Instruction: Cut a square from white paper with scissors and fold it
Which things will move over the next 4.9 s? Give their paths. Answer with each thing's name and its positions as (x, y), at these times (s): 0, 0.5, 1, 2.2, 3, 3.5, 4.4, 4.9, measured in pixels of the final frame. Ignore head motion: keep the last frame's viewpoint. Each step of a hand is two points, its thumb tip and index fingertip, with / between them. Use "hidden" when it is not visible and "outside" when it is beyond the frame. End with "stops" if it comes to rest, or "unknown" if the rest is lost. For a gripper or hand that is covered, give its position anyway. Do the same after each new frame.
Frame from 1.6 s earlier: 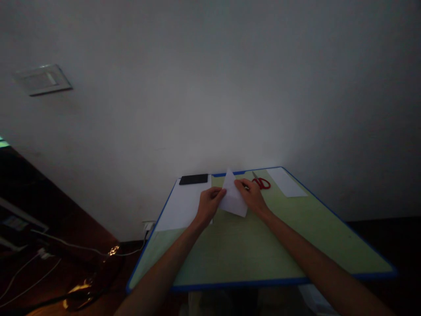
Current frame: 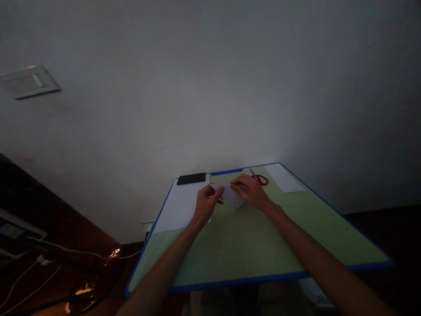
creased white paper square: (231, 196) (230, 190) (229, 192) (238, 182) (231, 192) (230, 196) (228, 194) (219, 194)
left hand: (225, 188)/(224, 189) (224, 192)/(224, 192) (223, 195)/(225, 195) (215, 192)/(215, 193) (223, 188)/(221, 188) (227, 191)/(227, 190) (218, 184)/(217, 184) (216, 183)/(216, 185)
right hand: (232, 186)/(231, 187) (229, 188)/(229, 189) (229, 191)/(228, 192) (242, 179)/(241, 179) (233, 186)/(232, 185) (234, 190)/(232, 192) (242, 186)/(241, 189) (224, 201)/(218, 183)

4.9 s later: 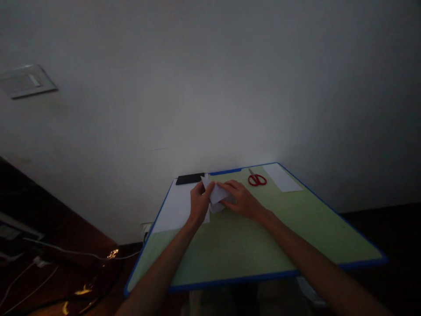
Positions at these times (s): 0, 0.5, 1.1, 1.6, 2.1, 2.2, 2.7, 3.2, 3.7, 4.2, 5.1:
creased white paper square: (217, 194) (225, 189) (220, 189) (221, 189) (219, 191) (219, 192) (221, 193) (224, 194) (226, 194) (225, 196) (223, 192)
left hand: (214, 183)/(214, 185) (221, 188)/(222, 184) (215, 185)/(215, 186) (221, 188)/(214, 182) (218, 187)/(217, 182) (219, 188)/(219, 183) (220, 188)/(222, 184) (224, 191)/(228, 186) (226, 193)/(230, 186) (222, 191)/(224, 187) (220, 188)/(220, 182)
right hand: (222, 201)/(216, 183) (231, 180)/(232, 183) (229, 189)/(225, 174) (229, 185)/(223, 179) (225, 190)/(223, 189) (225, 189)/(223, 187) (226, 187)/(225, 188) (227, 185)/(227, 187) (228, 183)/(228, 184) (225, 186)/(225, 187) (225, 188)/(220, 182)

